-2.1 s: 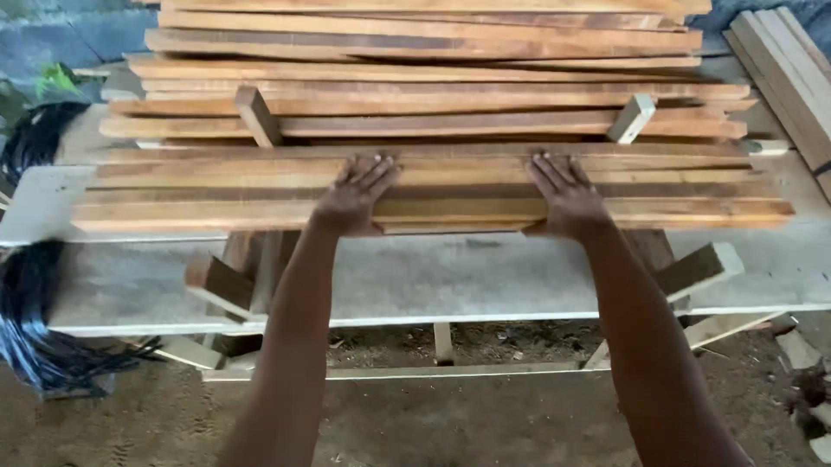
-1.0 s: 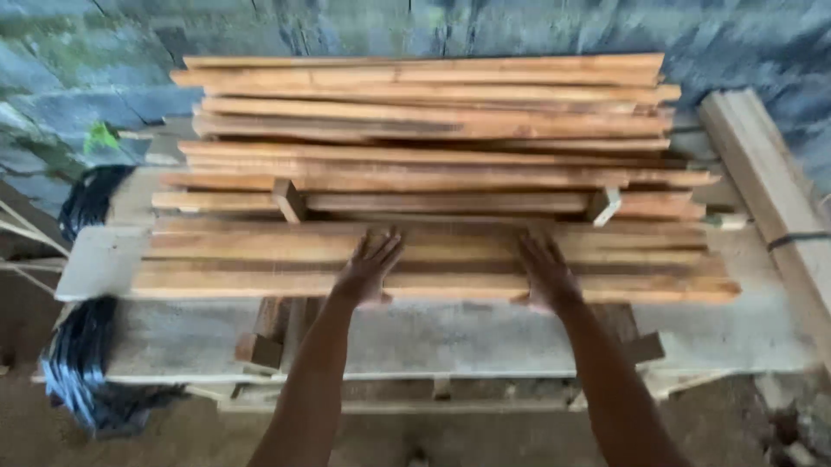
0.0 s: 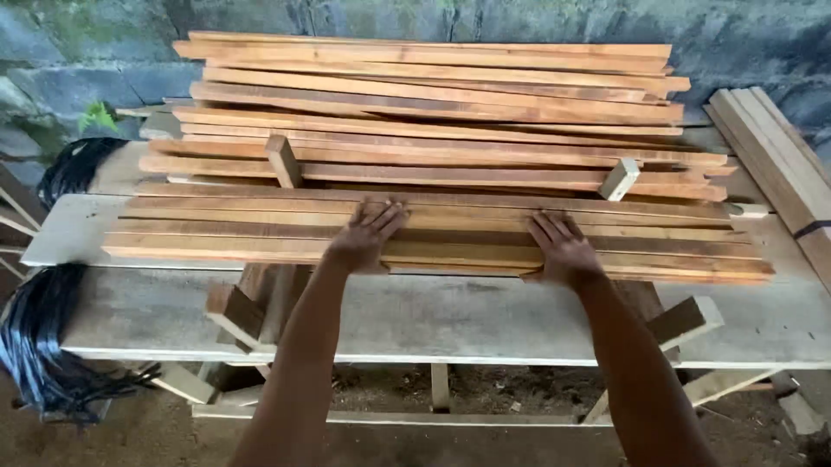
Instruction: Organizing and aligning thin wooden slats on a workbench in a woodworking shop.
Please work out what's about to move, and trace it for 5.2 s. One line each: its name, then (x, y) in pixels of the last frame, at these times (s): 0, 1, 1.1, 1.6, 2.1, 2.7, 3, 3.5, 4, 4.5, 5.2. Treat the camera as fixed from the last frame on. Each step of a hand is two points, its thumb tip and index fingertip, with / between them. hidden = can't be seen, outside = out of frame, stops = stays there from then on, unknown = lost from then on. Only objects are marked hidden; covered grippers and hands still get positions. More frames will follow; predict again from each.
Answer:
light orange wooden slat: (439, 257) (447, 249) (451, 250) (461, 250) (455, 245) (445, 246) (442, 247) (433, 251) (436, 262) (438, 276) (434, 273)
dark brown wooden slat: (439, 237) (445, 206) (450, 207) (468, 212) (458, 202) (434, 194) stops
pale yellow wooden slat: (436, 223) (442, 193) (447, 194) (466, 197) (454, 190) (435, 178) stops
orange-brown wooden slat: (434, 211) (439, 179) (446, 180) (463, 186) (451, 177) (433, 165) stops
reddish-brown wooden slat: (432, 200) (439, 168) (446, 169) (461, 176) (451, 166) (433, 154) stops
left hand: (393, 259)/(408, 211) (372, 267)/(405, 208) (376, 263)/(408, 204) (385, 268)/(411, 212) (349, 248)/(376, 206) (340, 246)/(367, 214) (336, 264)/(361, 212) (334, 266)/(358, 208) (335, 277)/(354, 219) (338, 289)/(342, 272) (378, 286)/(378, 272)
right hand: (534, 248)/(524, 222) (536, 275)/(527, 213) (536, 277)/(530, 213) (544, 273)/(537, 212) (551, 261)/(537, 208) (547, 263)/(534, 207) (548, 262)/(536, 206) (545, 266)/(535, 207) (546, 281)/(541, 229) (548, 292)/(549, 272) (497, 282)/(503, 277)

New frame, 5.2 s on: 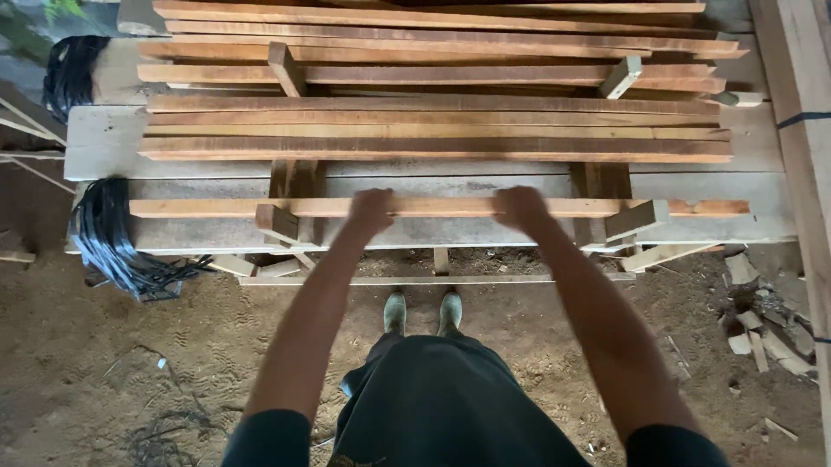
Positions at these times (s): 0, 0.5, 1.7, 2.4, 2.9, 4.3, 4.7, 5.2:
dark brown wooden slat: (436, 149) (436, 149) (436, 149) (436, 149) (455, 143) (453, 152) (451, 151) (451, 144)
left hand: (390, 216)/(389, 202) (368, 213)/(365, 196) (348, 200)/(340, 209) (367, 198)/(357, 202) (349, 155)/(350, 171) (349, 157)/(356, 176) (360, 161)/(349, 173) (364, 156)/(352, 160)
right hand: (495, 214)/(501, 208) (510, 210)/(510, 202) (525, 191)/(555, 212) (544, 196)/(549, 197) (575, 146)/(564, 171) (582, 148)/(570, 172) (563, 152)/(572, 157) (548, 152)/(550, 150)

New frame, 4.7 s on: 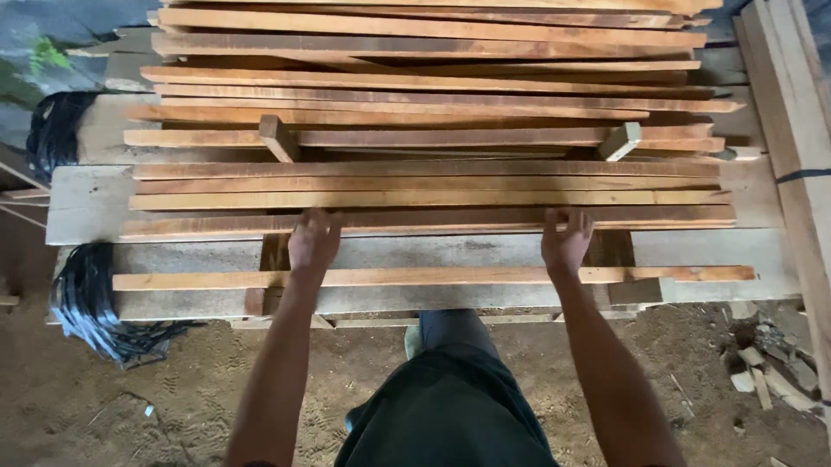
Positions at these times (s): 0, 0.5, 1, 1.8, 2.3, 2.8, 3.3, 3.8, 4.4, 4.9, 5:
dark brown wooden slat: (430, 222) (431, 211) (430, 219) (430, 247) (431, 255) (437, 252) (431, 252) (435, 259) stops
left hand: (340, 218)/(329, 229) (344, 211)/(332, 214) (341, 216)/(336, 219) (339, 242)/(333, 245) (372, 269)/(346, 258) (379, 266)/(373, 255) (326, 279)/(325, 252) (353, 246)/(333, 245) (339, 206)/(340, 212) (337, 214)/(341, 213) (336, 215)/(340, 214)
right hand: (550, 208)/(559, 213) (535, 206)/(537, 203) (531, 209)/(533, 207) (532, 237)/(534, 240) (505, 261)/(513, 249) (501, 274)/(500, 246) (548, 280)/(548, 249) (547, 223)/(553, 225) (562, 196)/(561, 205) (563, 205)/(553, 213) (564, 204)/(553, 212)

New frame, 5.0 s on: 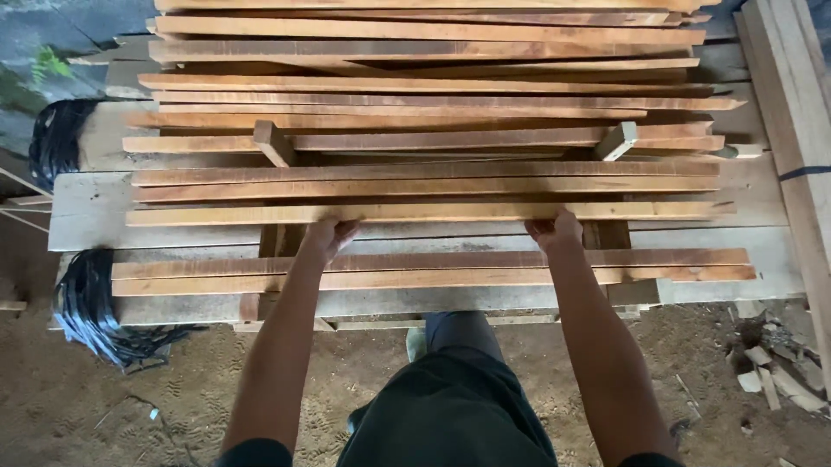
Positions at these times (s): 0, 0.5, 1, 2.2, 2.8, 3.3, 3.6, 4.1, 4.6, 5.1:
pale yellow wooden slat: (430, 211) (429, 212) (428, 213) (429, 241) (426, 241) (429, 240) (432, 235) (430, 244) stops
left hand: (334, 214)/(338, 213) (340, 212)/(339, 206) (342, 213)/(332, 208) (426, 287)/(408, 238) (334, 290)/(327, 241) (346, 294)/(327, 237) (362, 244)/(335, 237) (348, 196)/(349, 212) (342, 192)/(344, 198) (343, 198)/(345, 204)
right hand: (563, 201)/(553, 210) (522, 199)/(537, 198) (528, 206)/(538, 203) (446, 292)/(456, 237) (540, 289)/(541, 241) (529, 290)/(538, 233) (508, 236)/(538, 231) (534, 172)/(533, 191) (537, 181)/(534, 193) (534, 187)/(533, 200)

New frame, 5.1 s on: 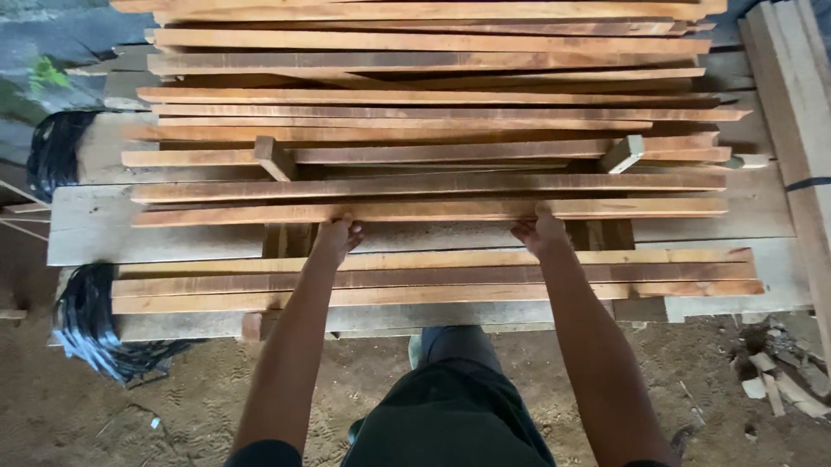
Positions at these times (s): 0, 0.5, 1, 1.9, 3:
orange-brown wooden slat: (430, 211) (432, 217) (432, 214) (438, 248) (438, 245)
left hand: (346, 213)/(348, 219) (342, 209)/(333, 199) (352, 219)/(339, 210) (360, 253)/(348, 247) (328, 240)/(320, 250)
right hand: (537, 202)/(537, 215) (556, 203)/(580, 200) (519, 211)/(531, 207) (526, 252)/(535, 244) (552, 238)/(557, 244)

